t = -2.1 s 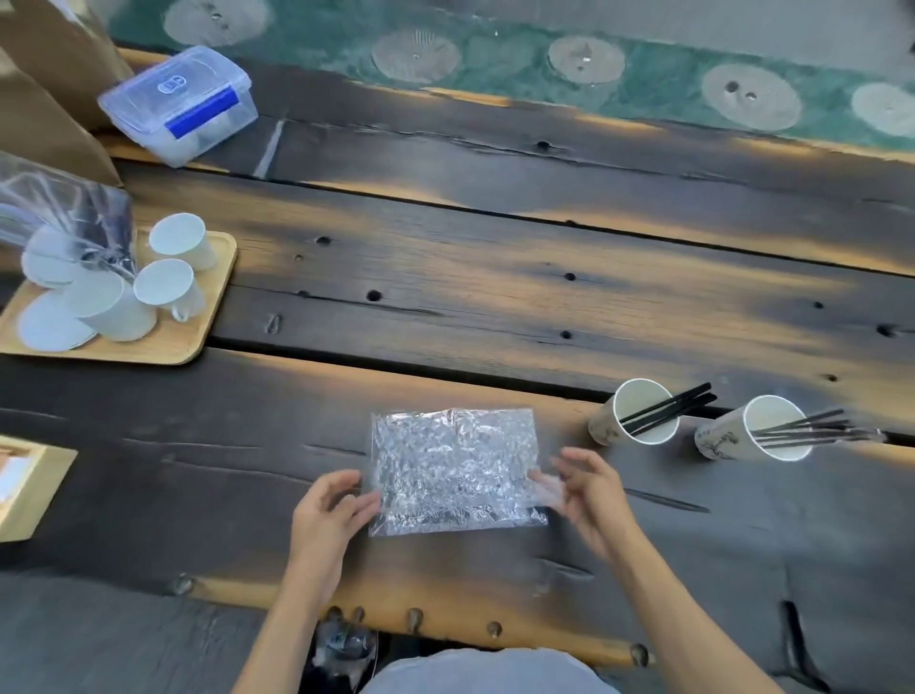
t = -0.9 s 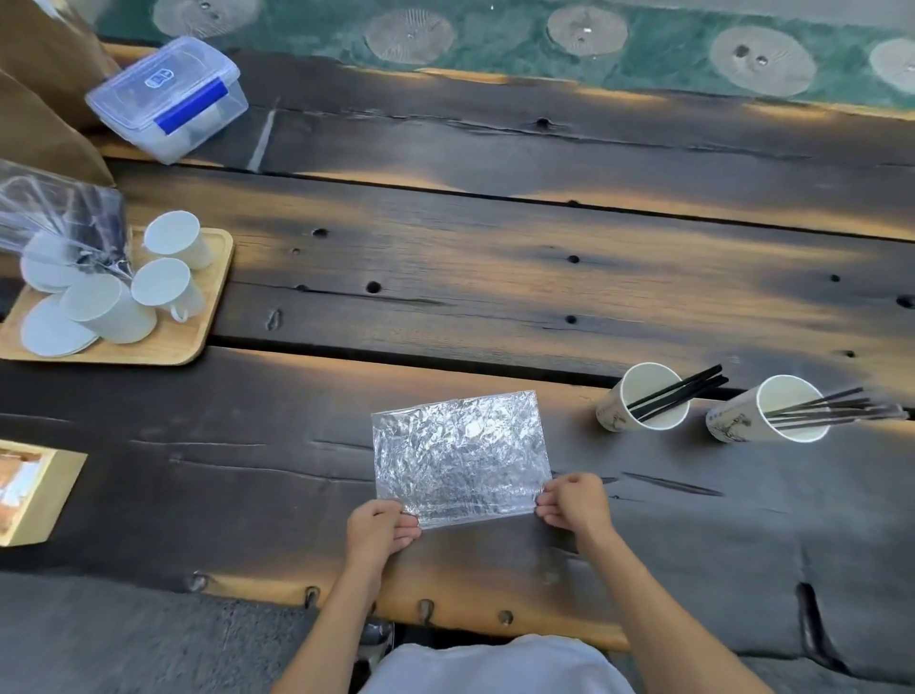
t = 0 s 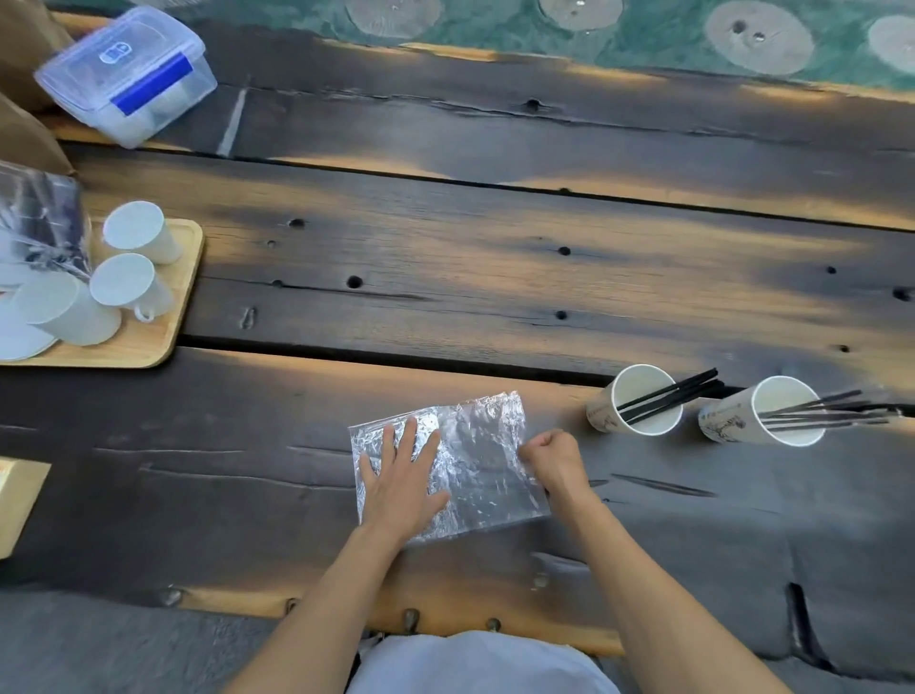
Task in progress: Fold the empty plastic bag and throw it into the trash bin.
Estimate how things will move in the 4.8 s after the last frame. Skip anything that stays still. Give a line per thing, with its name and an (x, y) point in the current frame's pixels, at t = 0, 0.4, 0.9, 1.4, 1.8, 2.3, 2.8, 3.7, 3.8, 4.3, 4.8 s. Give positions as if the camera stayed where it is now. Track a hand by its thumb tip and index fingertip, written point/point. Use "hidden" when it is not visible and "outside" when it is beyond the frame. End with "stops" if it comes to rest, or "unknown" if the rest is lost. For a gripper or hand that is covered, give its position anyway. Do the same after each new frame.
clear plastic bag: (449, 468) (460, 461) (427, 476) (425, 477) (428, 479) (430, 479) (427, 484) (360, 555) (342, 568) outside outside
left hand: (445, 487)/(435, 429) (465, 482)/(449, 426) (392, 460)/(402, 433) (364, 456)/(370, 446) (404, 427)/(404, 420) (388, 421)/(397, 421) (376, 440)/(375, 441) (317, 583)/(326, 601) (300, 610)/(316, 611) outside outside
right hand: (524, 456)/(531, 452) (522, 440)/(521, 434) (421, 469)/(428, 450) (427, 482)/(423, 461) (462, 482)/(455, 473) (491, 487)/(485, 485) (471, 477)/(477, 470) (407, 516)/(416, 523) (392, 539)/(398, 545) (352, 677)/(360, 684) (347, 680)/(343, 691)

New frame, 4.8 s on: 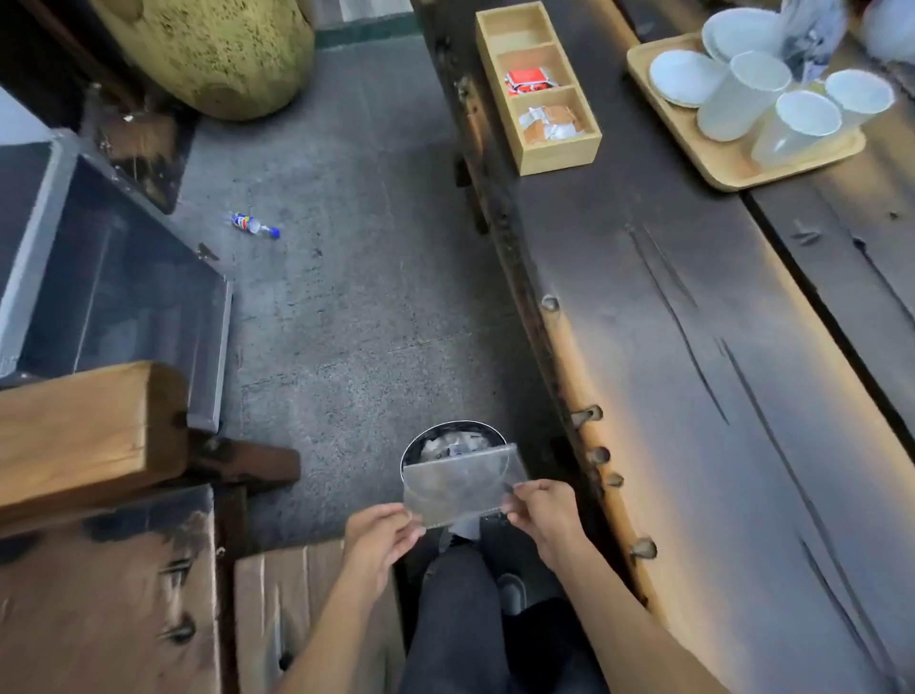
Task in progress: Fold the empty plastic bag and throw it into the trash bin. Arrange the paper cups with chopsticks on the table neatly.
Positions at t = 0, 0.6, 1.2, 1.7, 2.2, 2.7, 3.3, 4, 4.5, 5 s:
clear plastic bag: (463, 485) (454, 461) (457, 461) (457, 461) hidden hidden hidden hidden hidden hidden
left hand: (410, 522)/(408, 512) (418, 483)/(414, 475) (423, 432)/(403, 398) (674, 354)/(664, 201) outside unknown
right hand: (520, 493)/(513, 493) (488, 466)/(486, 467) (496, 423)/(506, 403) (764, 371)/outside unknown

